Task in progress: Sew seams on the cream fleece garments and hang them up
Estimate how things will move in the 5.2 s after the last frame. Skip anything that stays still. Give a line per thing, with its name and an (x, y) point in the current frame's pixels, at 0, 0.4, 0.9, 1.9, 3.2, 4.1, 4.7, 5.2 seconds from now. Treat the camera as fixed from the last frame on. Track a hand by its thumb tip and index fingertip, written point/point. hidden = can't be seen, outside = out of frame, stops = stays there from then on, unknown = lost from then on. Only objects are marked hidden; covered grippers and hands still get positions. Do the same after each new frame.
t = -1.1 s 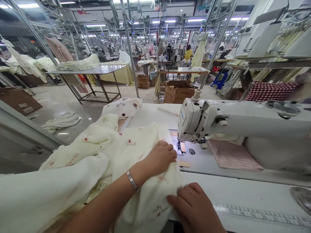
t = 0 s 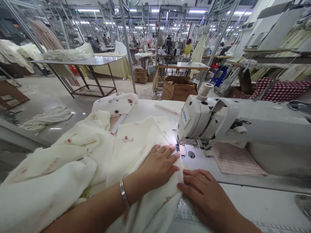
left hand: (179, 166)/(180, 155) (178, 171)/(181, 168) (175, 166)/(178, 165) (172, 205)/(173, 198) (164, 180)/(168, 176) (175, 174)/(176, 169) (178, 188)/(178, 185) (181, 179)/(183, 170)
right hand: (192, 186)/(180, 188) (188, 189)/(182, 188) (189, 187)/(181, 188) (118, 214)/(109, 186) (196, 174)/(193, 163) (194, 166)/(195, 171) (191, 190)/(191, 185) (193, 167)/(194, 173)

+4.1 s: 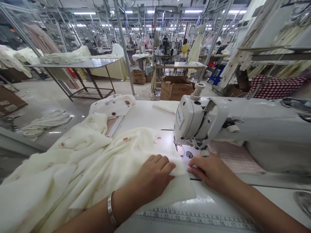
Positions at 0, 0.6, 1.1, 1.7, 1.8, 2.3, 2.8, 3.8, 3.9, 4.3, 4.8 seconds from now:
cream fleece garment: (109, 168) (111, 170) (110, 168) (111, 167) (111, 167) (110, 155) (107, 148) (115, 176) (116, 174) (114, 173) (115, 172)
left hand: (173, 176)/(173, 171) (176, 190)/(176, 187) (179, 181)/(181, 172) (179, 187)/(182, 178) (178, 187)/(182, 175) (172, 168)/(177, 160) (160, 163)/(163, 153) (179, 174)/(177, 161) stops
right hand: (192, 167)/(193, 172) (189, 192)/(189, 186) (191, 168)/(193, 174) (192, 163)/(193, 169) (192, 157)/(192, 162) (187, 148)/(187, 151) (189, 153)/(190, 155) (183, 183)/(180, 157) (184, 182)/(180, 157) (184, 181)/(182, 155) (186, 173)/(182, 154)

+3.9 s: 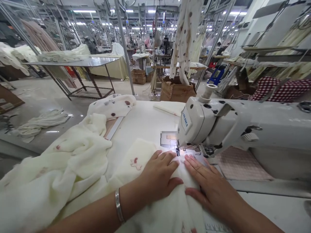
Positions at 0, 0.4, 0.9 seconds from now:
right hand: (187, 189)/(184, 162) (188, 188)/(185, 160) (190, 179)/(185, 158)

